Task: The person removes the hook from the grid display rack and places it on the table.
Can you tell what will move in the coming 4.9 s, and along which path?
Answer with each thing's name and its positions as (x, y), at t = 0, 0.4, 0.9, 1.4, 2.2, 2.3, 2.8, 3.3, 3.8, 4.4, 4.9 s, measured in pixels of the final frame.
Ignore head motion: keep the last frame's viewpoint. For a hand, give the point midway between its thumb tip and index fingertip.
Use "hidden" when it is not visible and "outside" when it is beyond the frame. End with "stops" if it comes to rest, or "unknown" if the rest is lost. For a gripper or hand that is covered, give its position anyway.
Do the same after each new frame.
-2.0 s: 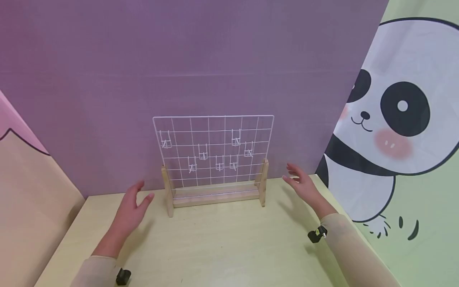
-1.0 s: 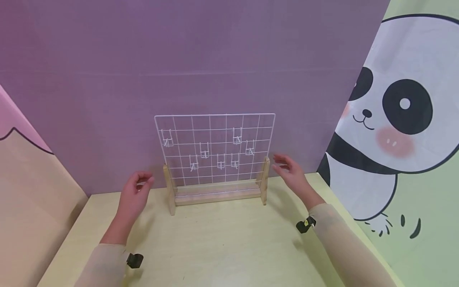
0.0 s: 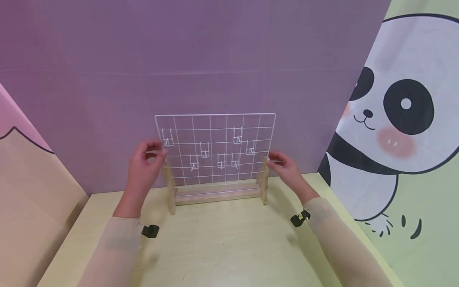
small white wire hook: (168, 140) (168, 139) (168, 139) (169, 137) (163, 142) (163, 145) (164, 156) (168, 164) (174, 173) (182, 183) (187, 193)
left hand: (160, 147) (162, 143) (162, 141) (162, 136) (154, 142) (155, 144) (157, 155) (161, 166) (167, 176) (173, 185) (180, 194)

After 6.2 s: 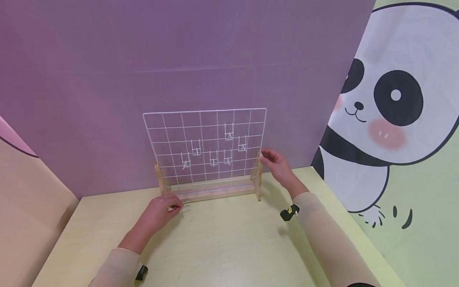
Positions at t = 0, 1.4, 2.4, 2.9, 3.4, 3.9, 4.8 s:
left hand: (177, 207) (177, 213) (176, 180) (180, 169) (181, 168) (176, 160) (174, 163)

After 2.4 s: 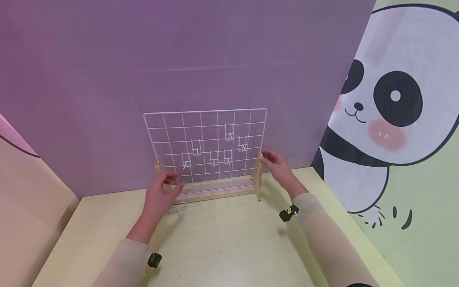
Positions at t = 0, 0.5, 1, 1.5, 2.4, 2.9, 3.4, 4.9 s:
small white wire hook: (186, 162) (186, 162) (188, 161) (184, 155) (183, 158) (184, 166) (188, 176) (198, 201)
left hand: (176, 180) (180, 169) (181, 168) (176, 160) (174, 163) (176, 171) (179, 181) (190, 202)

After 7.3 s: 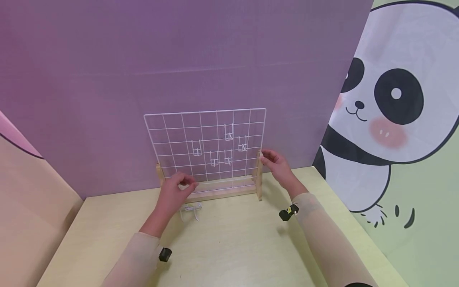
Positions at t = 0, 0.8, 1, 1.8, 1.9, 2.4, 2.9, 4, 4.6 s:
small white wire hook: (197, 149) (197, 149) (197, 149) (193, 142) (192, 143) (192, 152) (195, 166) (208, 192) (212, 201)
left hand: (191, 182) (195, 156) (194, 155) (188, 146) (187, 147) (186, 157) (189, 170) (200, 193) (205, 203)

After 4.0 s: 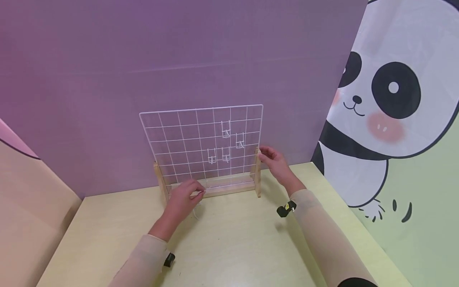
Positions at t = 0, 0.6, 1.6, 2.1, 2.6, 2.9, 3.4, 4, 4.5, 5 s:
small white wire hook: (207, 190) (211, 198) (212, 203) stops
left hand: (198, 191) (203, 200) (204, 206) (204, 205) (203, 183) (204, 171) (207, 164) (208, 164) (208, 163) (206, 157)

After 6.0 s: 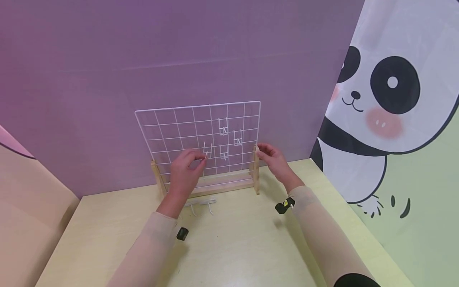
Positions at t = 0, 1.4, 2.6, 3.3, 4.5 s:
small white wire hook: (207, 151) (217, 173) (223, 187) (225, 193) (227, 195)
left hand: (201, 158) (209, 178) (215, 190) (217, 193) (219, 197)

